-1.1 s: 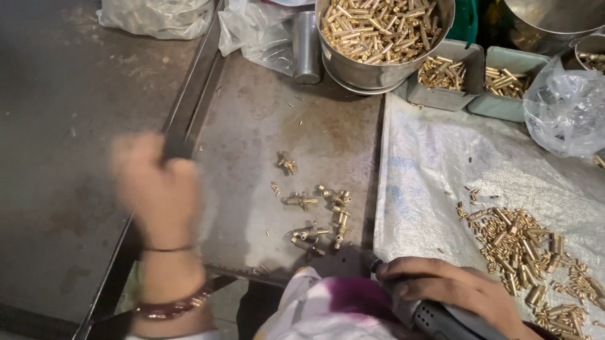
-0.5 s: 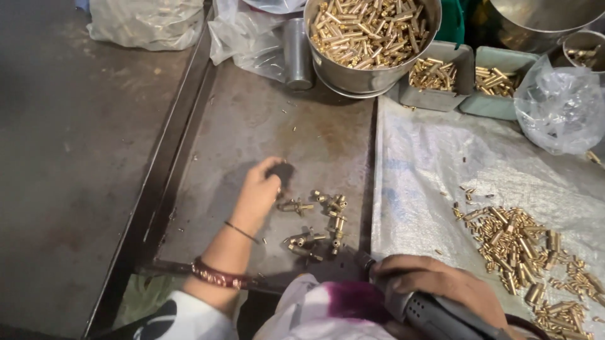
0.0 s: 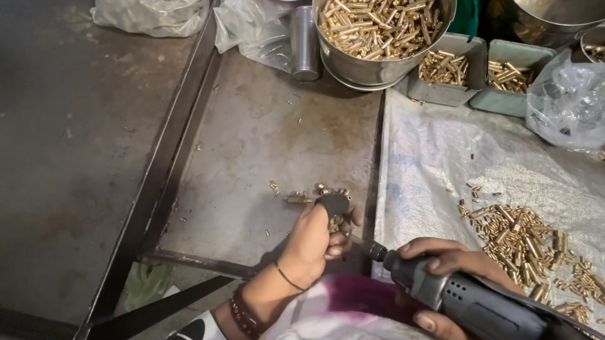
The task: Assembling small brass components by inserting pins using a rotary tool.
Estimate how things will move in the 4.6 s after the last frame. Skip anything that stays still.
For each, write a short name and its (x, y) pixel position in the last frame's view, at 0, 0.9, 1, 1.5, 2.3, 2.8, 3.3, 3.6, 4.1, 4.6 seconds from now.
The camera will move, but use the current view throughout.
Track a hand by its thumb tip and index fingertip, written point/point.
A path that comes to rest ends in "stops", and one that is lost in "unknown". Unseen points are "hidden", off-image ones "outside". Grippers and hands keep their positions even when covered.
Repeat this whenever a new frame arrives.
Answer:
black and grey rotary tool: (477, 300) (483, 286) (484, 286) (481, 273) (475, 291) (478, 293) (484, 268) (484, 272) (473, 274) (461, 283)
brass pin assembly: (338, 224) (229, 165) (212, 156) (99, 96) hidden hidden hidden hidden hidden hidden
brass pin assembly: (299, 198) (299, 198) (299, 198) (299, 198) (338, 234) (338, 226) (254, 179) (203, 150) (113, 100) outside
brass pin assembly: (309, 235) (309, 235) (309, 235) (309, 235) (309, 235) (309, 235) (309, 235) (309, 235) (309, 235) (315, 221)
left hand: (341, 198)/(353, 222) (339, 213)/(357, 215) (339, 215)/(358, 216) (194, 168)/(221, 123) (345, 205)/(356, 220) (339, 195)/(357, 219) (333, 227)/(354, 212) (337, 220)/(357, 216) (194, 148)/(216, 128) (306, 217)/(320, 205)
right hand: (412, 307)/(428, 265) (429, 303)/(436, 254) (430, 303)/(435, 255) (423, 284)/(433, 238) (417, 301)/(427, 257) (420, 306)/(430, 259) (446, 284)/(440, 234) (441, 292)/(435, 240) (418, 290)/(417, 246) (410, 296)/(415, 256)

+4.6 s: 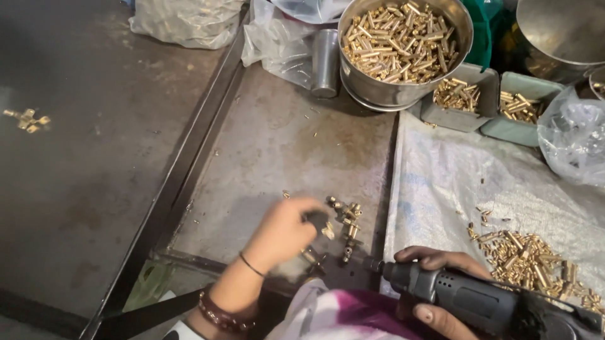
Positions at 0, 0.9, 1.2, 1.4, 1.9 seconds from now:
black and grey rotary tool: (468, 297) (461, 295) (478, 296) (484, 304) (491, 301)
brass pin assembly: (326, 229) (311, 202) (323, 209) (333, 214) (360, 228)
left hand: (315, 227)/(330, 216) (297, 213)/(313, 195) (341, 210)/(351, 205) (369, 222)/(379, 231) (362, 203)/(373, 225)
right hand: (418, 308)/(423, 268) (411, 308)/(417, 270) (424, 304)/(437, 263) (429, 306)/(446, 259) (435, 304)/(451, 263)

